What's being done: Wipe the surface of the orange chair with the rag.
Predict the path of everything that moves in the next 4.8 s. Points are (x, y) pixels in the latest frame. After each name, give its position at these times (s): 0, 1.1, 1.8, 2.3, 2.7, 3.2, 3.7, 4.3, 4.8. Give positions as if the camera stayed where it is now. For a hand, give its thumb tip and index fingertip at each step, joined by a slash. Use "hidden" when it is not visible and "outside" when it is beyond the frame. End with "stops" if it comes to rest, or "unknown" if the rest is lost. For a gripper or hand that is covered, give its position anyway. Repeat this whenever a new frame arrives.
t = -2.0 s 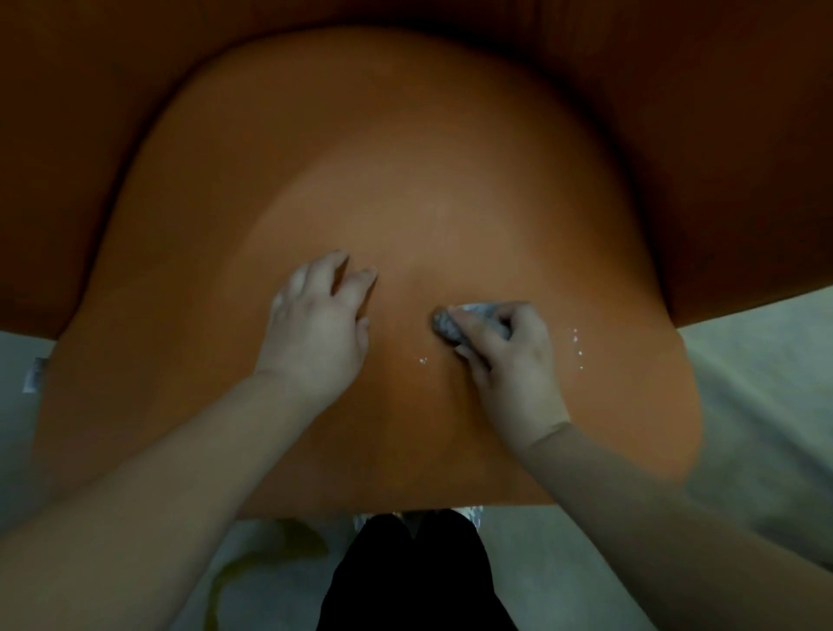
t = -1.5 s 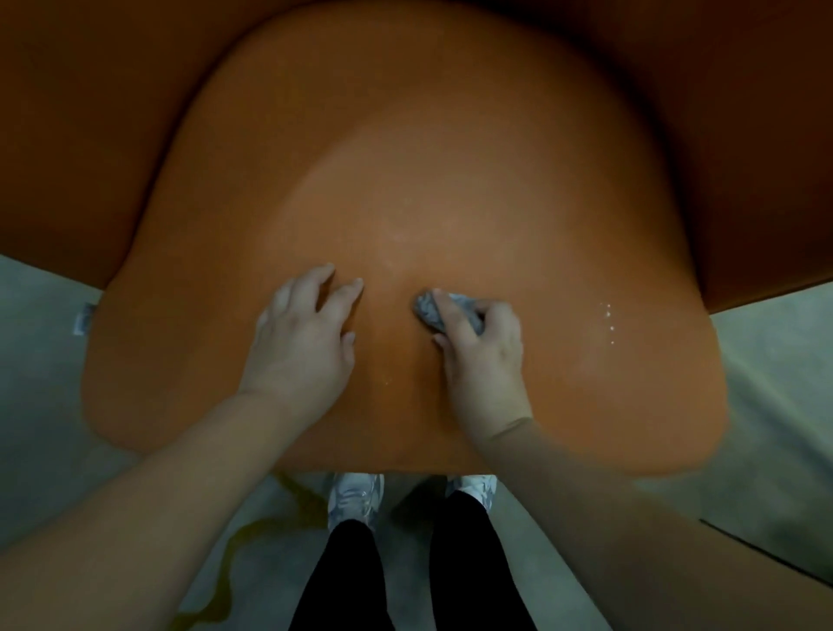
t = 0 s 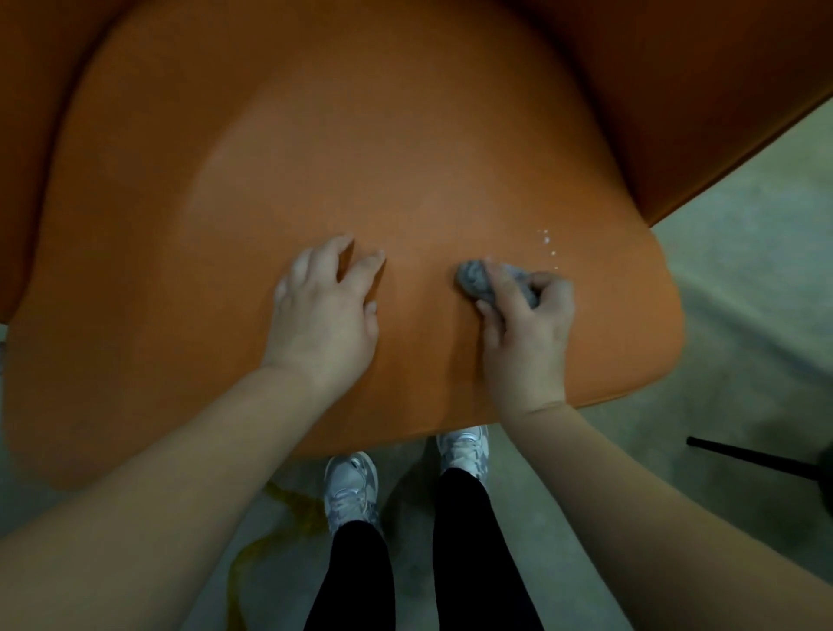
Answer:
small gray rag: (492, 282) (498, 241) (489, 224) (331, 71) hidden hidden hidden hidden hidden
left hand: (368, 299)/(376, 244) (381, 275)/(386, 221) (293, 290)/(288, 235) outside unknown
right hand: (491, 301)/(493, 259) (502, 261)/(500, 219) (497, 239)/(489, 203) (336, 91)/outside unknown

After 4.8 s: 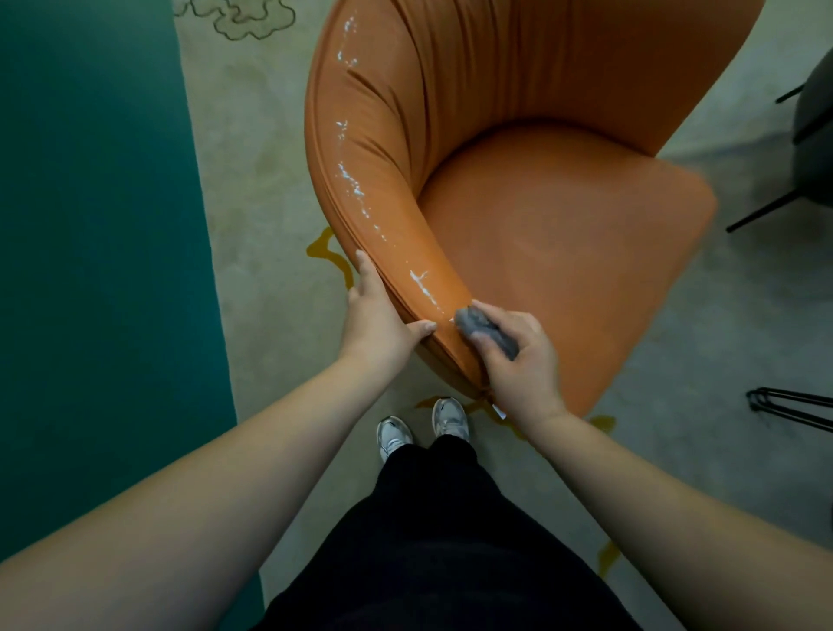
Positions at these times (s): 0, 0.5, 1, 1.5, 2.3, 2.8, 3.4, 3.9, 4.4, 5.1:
small gray rag: (483, 330) (467, 339) (448, 305) (445, 307) (411, 264) (390, 242) (359, 188) (348, 164) (347, 151) (343, 102)
left hand: (435, 320)/(355, 247) (434, 325)/(354, 245) (405, 292)/(341, 233) (391, 273)/(328, 220) (342, 214)/(299, 161) (334, 190)/(301, 136) (330, 175)/(303, 116) (310, 141)/(304, 92) (305, 130)/(306, 85) (310, 97)/(315, 49)
right hand: (474, 337)/(473, 302) (465, 343)/(461, 310) (449, 308)/(442, 280) (443, 314)/(429, 284) (408, 267)/(392, 246) (382, 248)/(375, 221) (352, 190)/(345, 167) (342, 168)/(333, 146) (344, 159)/(331, 135) (336, 106)/(328, 84)

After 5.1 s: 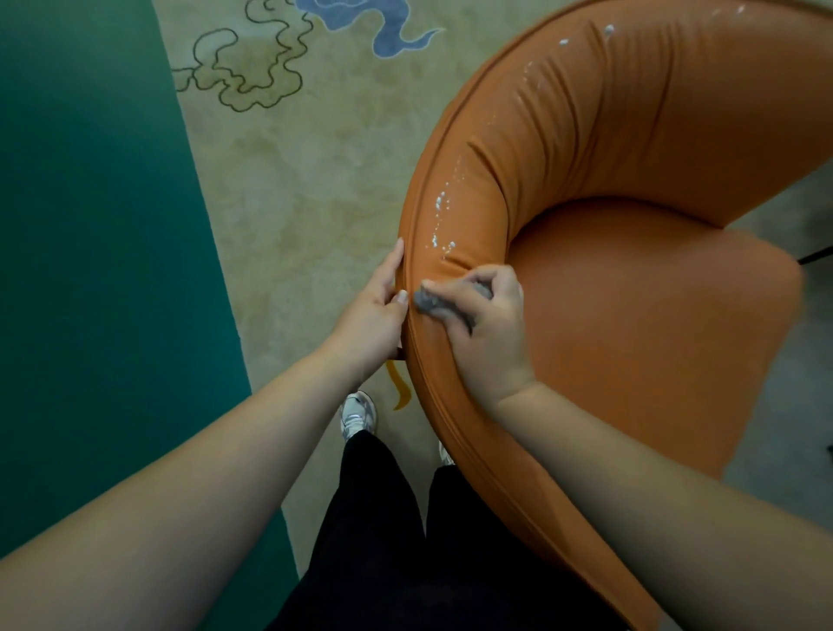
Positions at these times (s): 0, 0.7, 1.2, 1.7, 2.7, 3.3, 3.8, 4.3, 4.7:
small gray rag: (448, 301) (442, 274) (447, 246) (456, 200) (472, 142) (488, 124) (508, 95) (529, 81) (530, 81)
left hand: (403, 289)/(403, 233) (409, 249)/(413, 183) (413, 221)/(421, 164) (419, 188)/(433, 135) (446, 132)/(464, 81) (482, 81)/(511, 37) (512, 52)/(533, 20) (533, 36)/(555, 13) (532, 29)/(554, 11)
right hand: (438, 304)/(429, 282) (436, 274)/(432, 248) (445, 247)/(440, 222) (453, 198)/(451, 176) (465, 137)/(473, 117) (481, 120)/(493, 101) (501, 91)/(517, 66) (524, 70)/(536, 61) (526, 74)/(539, 58)

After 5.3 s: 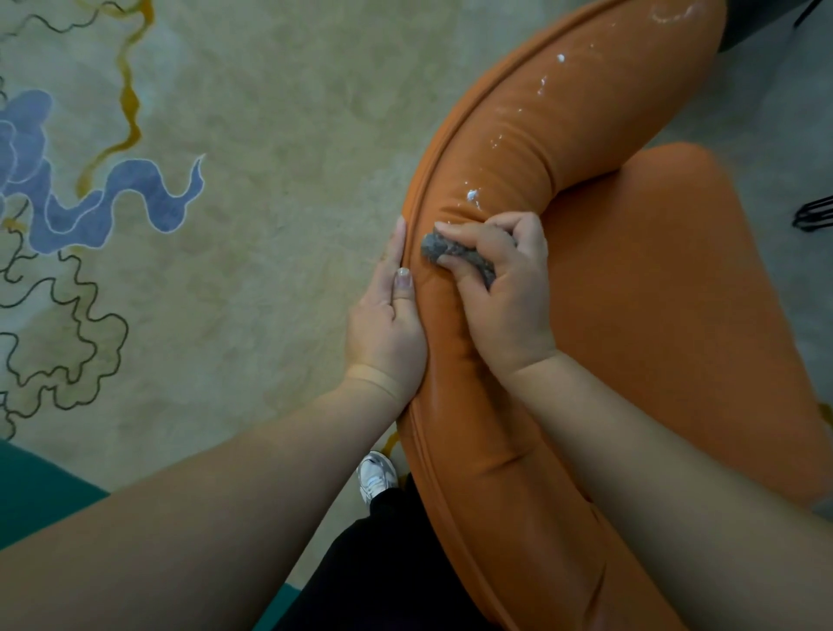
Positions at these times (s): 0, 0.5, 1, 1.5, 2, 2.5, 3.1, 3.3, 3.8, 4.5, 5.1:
small gray rag: (456, 252) (460, 243) (476, 233) (479, 206) (486, 192) (482, 167) (481, 180) (487, 227) (494, 226) (505, 214) (503, 184)
left hand: (403, 270)/(398, 220) (404, 268)/(400, 219) (416, 198)/(417, 157) (414, 205)/(415, 163) (421, 205)/(419, 160) (420, 205)/(418, 161) (423, 203)/(420, 160) (423, 201)/(420, 160) (418, 206)/(419, 162) (418, 196)/(416, 158) (448, 138)/(459, 98)
right hand: (448, 250)/(443, 219) (450, 244)/(448, 213) (465, 234)/(465, 202) (471, 204)/(473, 177) (474, 191)/(478, 162) (473, 165)/(476, 137) (474, 182)/(474, 152) (507, 210)/(490, 178) (514, 209)/(518, 155) (503, 214)/(526, 207) (494, 192)/(528, 149)

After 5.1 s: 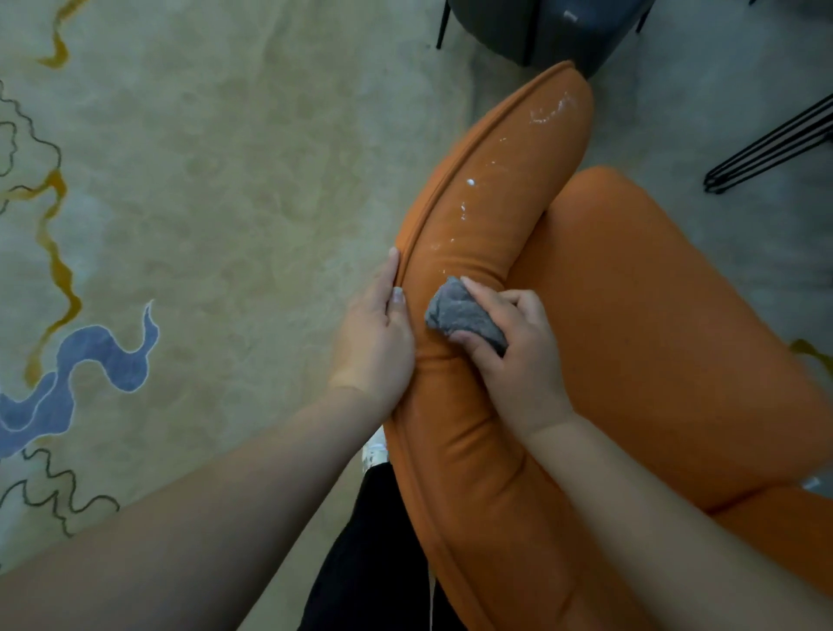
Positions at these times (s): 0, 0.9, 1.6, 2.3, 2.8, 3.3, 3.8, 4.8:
small gray rag: (461, 314) (455, 223) (462, 217) (525, 128) (534, 126) (542, 109) (537, 107) (547, 98)
left hand: (396, 289)/(393, 247) (406, 232)/(416, 197) (427, 191)/(440, 158) (472, 130)/(486, 109) (503, 107)/(511, 91) (505, 111)/(513, 91) (511, 112)/(516, 87) (504, 112)/(497, 104)
right hand: (456, 326)/(472, 275) (444, 226)/(466, 190) (455, 227)/(475, 182) (514, 132)/(542, 102) (525, 132)/(560, 101) (535, 117)/(566, 85) (532, 117)/(563, 82) (543, 105)/(569, 69)

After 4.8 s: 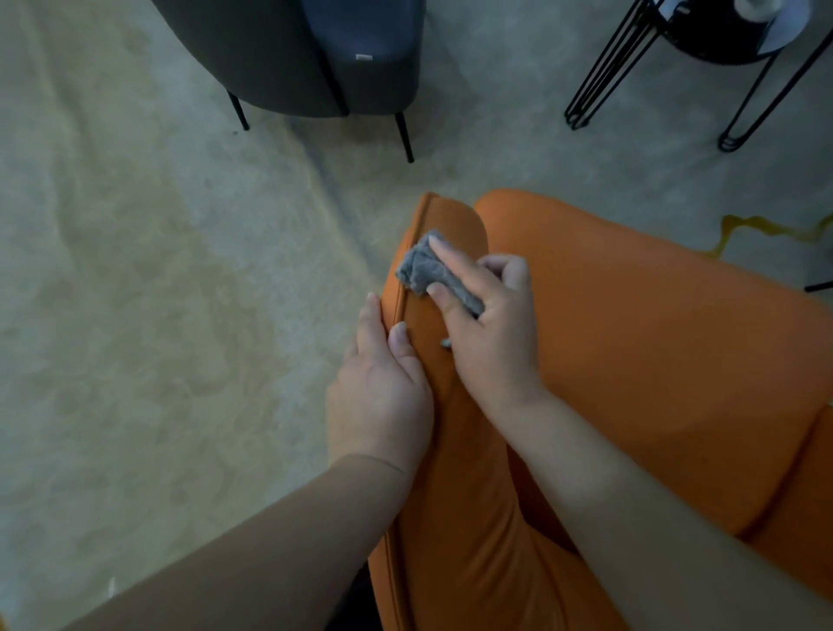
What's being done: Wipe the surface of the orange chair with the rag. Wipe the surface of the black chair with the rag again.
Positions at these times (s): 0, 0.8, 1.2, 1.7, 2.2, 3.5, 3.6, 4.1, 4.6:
small gray rag: (433, 271) (395, 288) (469, 329) (446, 334) (493, 360) (520, 404) (533, 407) (363, 320) (288, 147)
left hand: (396, 321)/(375, 291) (401, 323)/(384, 314) (402, 322)/(377, 290) (398, 320)/(378, 291) (394, 322)/(376, 290) (392, 318)/(379, 298) (384, 336)/(367, 302) (141, 333)/(161, 266) (96, 170)/(128, 116)
right hand: (433, 279)/(439, 227) (390, 290)/(372, 258) (464, 340)/(479, 291) (448, 344)/(465, 290) (488, 365)/(506, 322) (524, 413)/(532, 357) (534, 413)/(545, 356) (357, 331)/(381, 273) (282, 151)/(314, 105)

